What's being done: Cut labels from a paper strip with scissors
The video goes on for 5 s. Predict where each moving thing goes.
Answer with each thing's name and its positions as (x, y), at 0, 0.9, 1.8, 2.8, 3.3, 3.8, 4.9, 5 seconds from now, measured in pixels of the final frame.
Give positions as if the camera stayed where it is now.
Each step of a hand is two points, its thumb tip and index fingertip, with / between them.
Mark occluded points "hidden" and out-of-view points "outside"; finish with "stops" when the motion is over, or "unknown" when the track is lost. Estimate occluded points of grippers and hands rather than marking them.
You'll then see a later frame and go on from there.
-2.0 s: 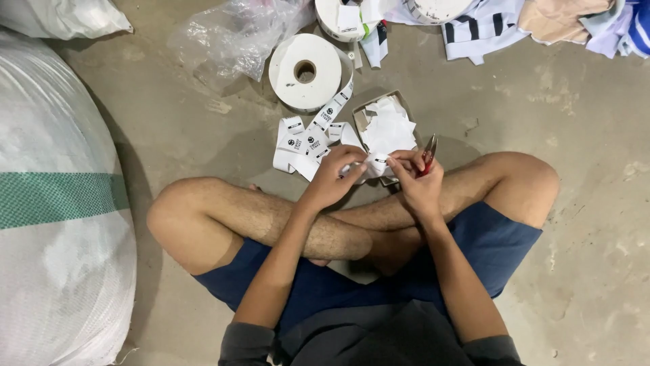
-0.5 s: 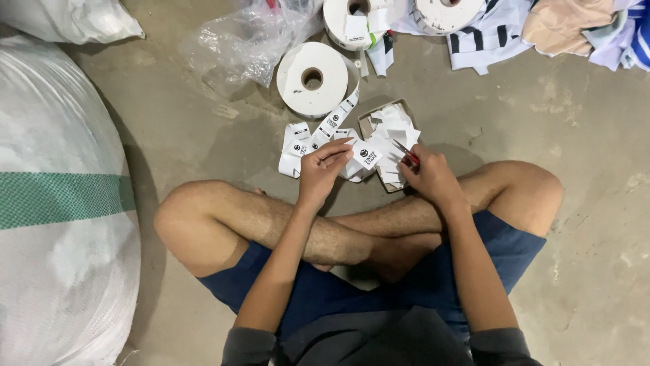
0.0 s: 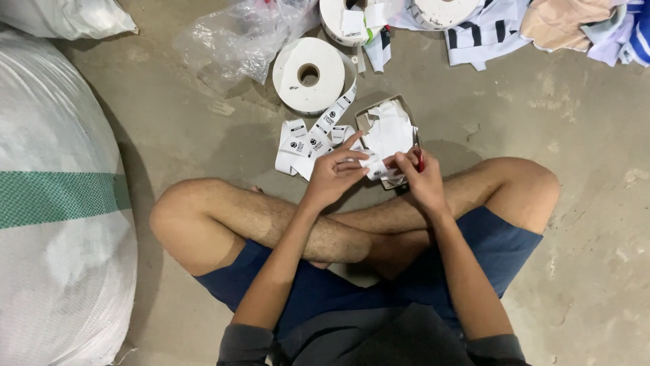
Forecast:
right hand: (396, 150)/(410, 166) (388, 162)/(415, 163) (379, 172)/(408, 168) (376, 169)/(405, 171) (379, 169)/(410, 170) stops

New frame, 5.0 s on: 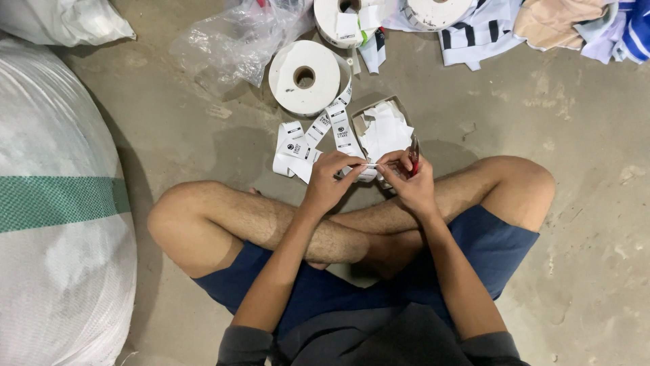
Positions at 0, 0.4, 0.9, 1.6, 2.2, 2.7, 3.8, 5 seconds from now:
red thread snips: (414, 157) (407, 162) (412, 157) (414, 156) (437, 149) (406, 172) (404, 155) (377, 148)
white printed label strip: (346, 141) (346, 141) (346, 141) (346, 142) (351, 156) (346, 144) stops
left hand: (365, 166)/(369, 160) (366, 170)/(371, 168) (365, 170)/(367, 168) (365, 168)/(371, 167) (366, 183)/(364, 181) (358, 164)/(375, 149) (358, 163)/(354, 162) (356, 160)/(359, 163)
right hand: (378, 167)/(407, 171) (373, 173)/(403, 177) (373, 172)/(405, 174) (374, 170)/(407, 173) (395, 149)/(420, 160) (374, 172)/(405, 182) (371, 168)/(399, 169) (381, 161)/(377, 164)

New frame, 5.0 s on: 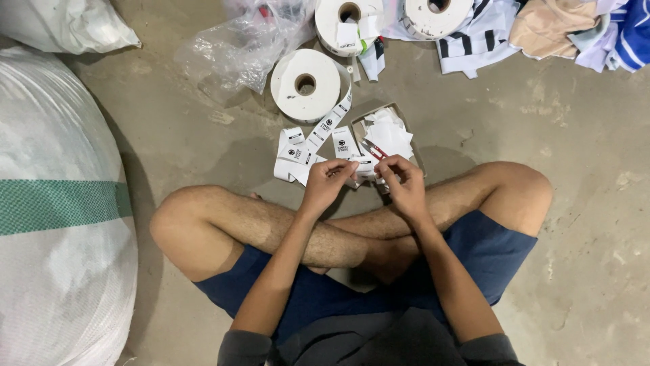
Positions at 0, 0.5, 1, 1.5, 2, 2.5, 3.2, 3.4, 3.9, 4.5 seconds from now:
white printed label strip: (347, 148) (346, 149) (347, 149) (346, 155) (364, 194) (358, 176) (359, 169) (362, 164) (357, 171) (359, 172)
left hand: (357, 165)/(359, 167) (360, 168)/(362, 168) (364, 172)/(366, 166) (361, 185)/(378, 162) (354, 173)/(374, 163) (353, 165)/(365, 156) (354, 164)/(360, 150) (366, 174)/(366, 152) (363, 171)/(368, 166) (361, 170)/(364, 165)
right hand: (381, 165)/(377, 168) (376, 166)/(376, 163) (373, 171)/(377, 173) (374, 174)/(382, 170) (367, 193)/(358, 178) (360, 201)/(345, 193) (371, 173)/(382, 167) (376, 169)/(387, 163) (374, 171)/(378, 160) (374, 168)/(374, 163)

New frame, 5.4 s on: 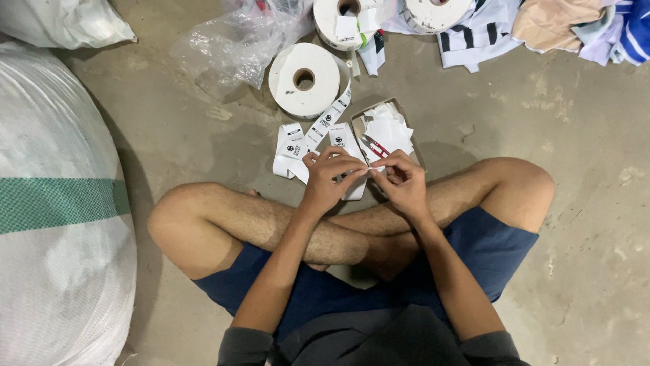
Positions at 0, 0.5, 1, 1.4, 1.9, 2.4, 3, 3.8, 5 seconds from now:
left hand: (363, 169)/(366, 166) (364, 169)/(365, 168) (363, 168)/(366, 168) (351, 161)/(353, 157) (348, 155)/(347, 149) (357, 157)/(359, 152) (326, 143)/(355, 141) (329, 137)/(342, 135) (329, 140)/(342, 129)
right hand: (369, 170)/(373, 164) (369, 171)/(371, 165) (368, 170)/(370, 167) (386, 160)/(385, 160) (364, 178)/(360, 171) (363, 175)/(361, 174) (343, 191)/(343, 187) (345, 185)/(349, 179) (354, 171)/(349, 174)

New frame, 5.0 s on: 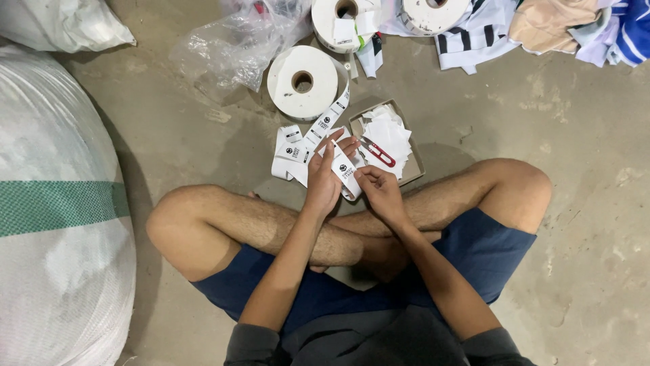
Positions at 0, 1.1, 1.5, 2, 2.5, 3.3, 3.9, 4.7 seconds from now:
red thread snips: (378, 151) (378, 151) (378, 151) (378, 151) (378, 151) (380, 148) (383, 147) (389, 173)
left hand: (328, 141)/(342, 130) (351, 146)/(352, 138) (339, 141)/(346, 136) (346, 147)/(356, 143) (330, 137)/(349, 137) (339, 146)/(345, 147) (361, 159)/(369, 153) (357, 156)/(363, 156)
right hand: (354, 172)/(349, 175) (357, 171)/(353, 172) (359, 171)/(355, 172) (357, 173)/(354, 174) (355, 175)/(354, 177) (379, 150)/(385, 142) (386, 148)/(388, 149) (379, 181)/(384, 171)

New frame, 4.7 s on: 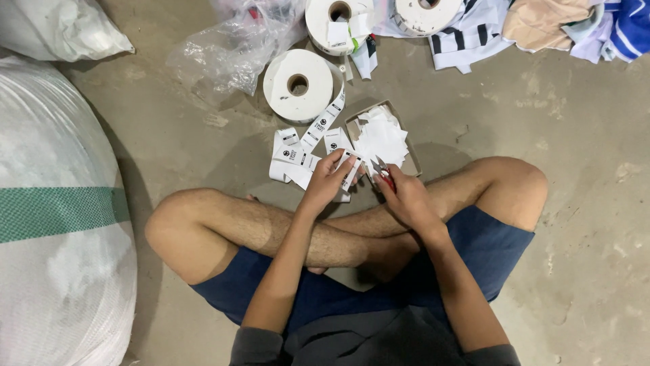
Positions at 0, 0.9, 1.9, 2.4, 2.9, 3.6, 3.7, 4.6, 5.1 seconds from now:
red thread snips: (385, 175) (377, 168) (377, 168) (376, 165) (376, 167) (373, 167) (374, 167) (401, 168) (411, 166)
white printed label strip: (348, 166) (348, 168) (350, 168) (352, 171) (352, 172) (355, 177) (356, 178) (358, 181) (369, 177)
left hand: (354, 159)/(359, 159) (351, 161)/(355, 162) (360, 161)/(364, 162) (354, 165)/(357, 167) (353, 166)/(357, 167) (367, 172)/(372, 176) (366, 173)/(372, 177) (371, 174)/(375, 181) (364, 178)/(370, 175)
right hand: (376, 183)/(382, 173) (379, 176)/(377, 161) (376, 177)/(377, 160) (379, 175)/(381, 160) (380, 175)/(378, 163) (379, 178)/(377, 166) (378, 177)/(377, 166) (385, 172)/(390, 167) (392, 166)/(394, 165)

